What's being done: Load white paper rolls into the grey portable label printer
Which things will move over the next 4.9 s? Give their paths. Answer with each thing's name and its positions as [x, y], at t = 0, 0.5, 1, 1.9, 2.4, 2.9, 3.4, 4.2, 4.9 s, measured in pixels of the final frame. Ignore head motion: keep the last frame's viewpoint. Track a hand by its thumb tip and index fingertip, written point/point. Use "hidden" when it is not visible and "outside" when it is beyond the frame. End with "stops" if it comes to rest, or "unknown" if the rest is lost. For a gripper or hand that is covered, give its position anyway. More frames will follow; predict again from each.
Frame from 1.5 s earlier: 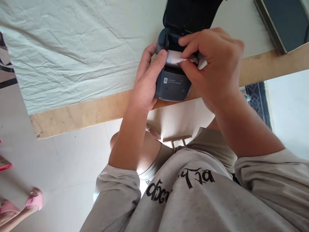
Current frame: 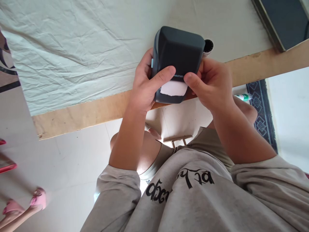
white paper roll with narrow core: [173, 88] [173, 87] [172, 85] [173, 77] [173, 64] [210, 59] [253, 41] [241, 43] [241, 43]
left hand: [177, 64]/[170, 54] [175, 64]/[170, 52] [167, 56]/[170, 51] [146, 46]/[166, 53] [160, 53]/[166, 52] [159, 54]/[168, 56] [159, 49]/[170, 54] stops
right hand: [185, 76]/[200, 84] [183, 74]/[200, 82] [183, 73]/[199, 81] [198, 61]/[216, 69] [184, 55]/[180, 50] [213, 66]/[207, 52] [231, 56]/[242, 39] [201, 67]/[202, 39] [207, 66]/[218, 46]

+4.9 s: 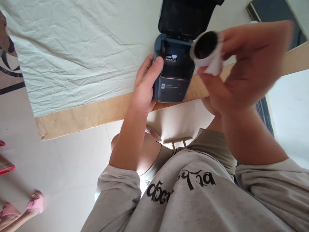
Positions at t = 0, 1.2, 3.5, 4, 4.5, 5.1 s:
white paper roll with wide black core: [208, 53] [182, 84] [174, 80] [165, 79] [173, 86] [172, 89]
left hand: [161, 54]/[170, 60] [176, 83]/[168, 48] [154, 67]/[154, 88] [159, 64]/[162, 66] [145, 58]/[160, 65] [150, 63]/[164, 66]
right hand: [206, 70]/[216, 52] [209, 56]/[209, 27] [184, 66]/[190, 50] unknown

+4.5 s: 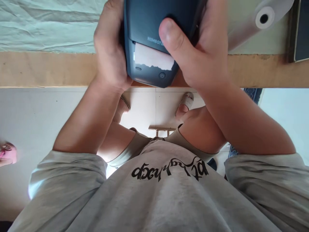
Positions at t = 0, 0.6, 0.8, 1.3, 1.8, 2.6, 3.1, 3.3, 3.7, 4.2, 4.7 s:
grey portable label printer: [157, 32] [151, 23] [149, 21] [152, 17] [148, 21] [149, 24] [152, 22] [154, 25] [155, 23] [153, 23] [156, 26]
white paper roll with narrow core: [251, 27] [251, 27] [251, 27] [251, 27] [251, 27] [251, 27] [251, 27] [251, 27] [251, 27] [208, 40] [199, 36]
white paper roll with wide black core: [154, 57] hidden hidden hidden hidden hidden outside [288, 2] outside stops
left hand: outside/[135, 9] [123, 2]/[139, 9] [122, 2]/[128, 1] outside outside outside/[138, 4] outside/[141, 13] outside/[146, 11] outside/[145, 5] outside/[145, 9] outside/[145, 13]
right hand: [161, 17]/outside [165, 42]/outside [163, 49]/outside unknown

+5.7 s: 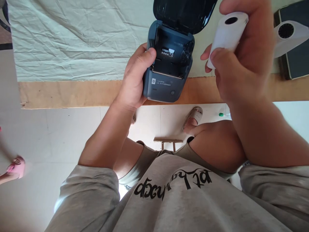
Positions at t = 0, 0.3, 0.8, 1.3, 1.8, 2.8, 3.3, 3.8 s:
grey portable label printer: [168, 62] [167, 62] [165, 67] [166, 63] [169, 63] stops
white paper roll with narrow core: [226, 39] [198, 34] [181, 49] [169, 66] [171, 69] [168, 84] [166, 84] [172, 61]
left hand: [153, 45]/[162, 52] [154, 45]/[168, 49] [155, 51]/[161, 53] [161, 64]/[166, 39] [167, 76]/[166, 34] [151, 47]/[166, 47] [149, 45]/[162, 48] [157, 48]/[166, 47]
right hand: [219, 55]/[224, 12] [194, 59]/[200, 10] [190, 62]/[179, 47] [172, 81]/[171, 77] [222, 37]/outside [176, 73]/[179, 32] [177, 82]/[179, 22] [207, 22]/[216, 31]

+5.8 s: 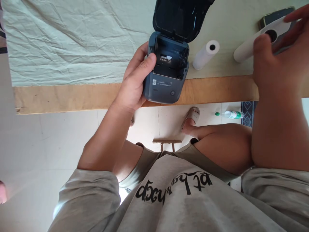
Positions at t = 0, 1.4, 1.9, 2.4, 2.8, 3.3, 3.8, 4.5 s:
white paper roll with wide black core: [256, 44] [251, 37] [202, 37] [168, 65] [169, 71] [164, 90] [165, 90] [160, 86]
left hand: [154, 49]/[165, 43] [155, 50]/[167, 43] [156, 50]/[168, 43] [151, 52]/[160, 42] [165, 76]/[163, 39] [164, 66]/[165, 48] [160, 63]/[164, 42] [148, 49]/[158, 62]
right hand: [254, 54]/[273, 24] [245, 48]/[273, 4] [191, 62]/[195, 19] [177, 71]/[174, 73] [206, 47]/outside [184, 78]/[183, 48] [178, 77]/[177, 43] [174, 86]/[178, 40]

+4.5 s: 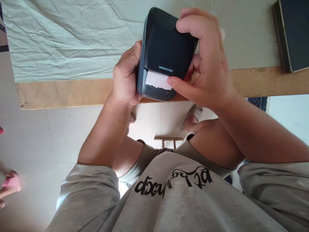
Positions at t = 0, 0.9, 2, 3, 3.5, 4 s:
grey portable label printer: [166, 55] [167, 59] [164, 57] [167, 55] [166, 56] [177, 63]
white paper roll with narrow core: [223, 34] [223, 34] [223, 34] [209, 46] [206, 48] hidden
white paper roll with wide black core: [158, 81] [170, 59] [270, 19] [258, 25] [258, 25] hidden
left hand: [144, 38]/[155, 54] [154, 44]/[170, 47] [149, 39]/[164, 43] [151, 37]/[165, 41] [150, 37]/[160, 41] [162, 49]/[172, 49]
right hand: [173, 80]/[177, 27] [179, 63]/[174, 42] [242, 39]/[262, 15] [203, 63]/[202, 32] [203, 63]/[196, 35] [208, 58]/[231, 15]

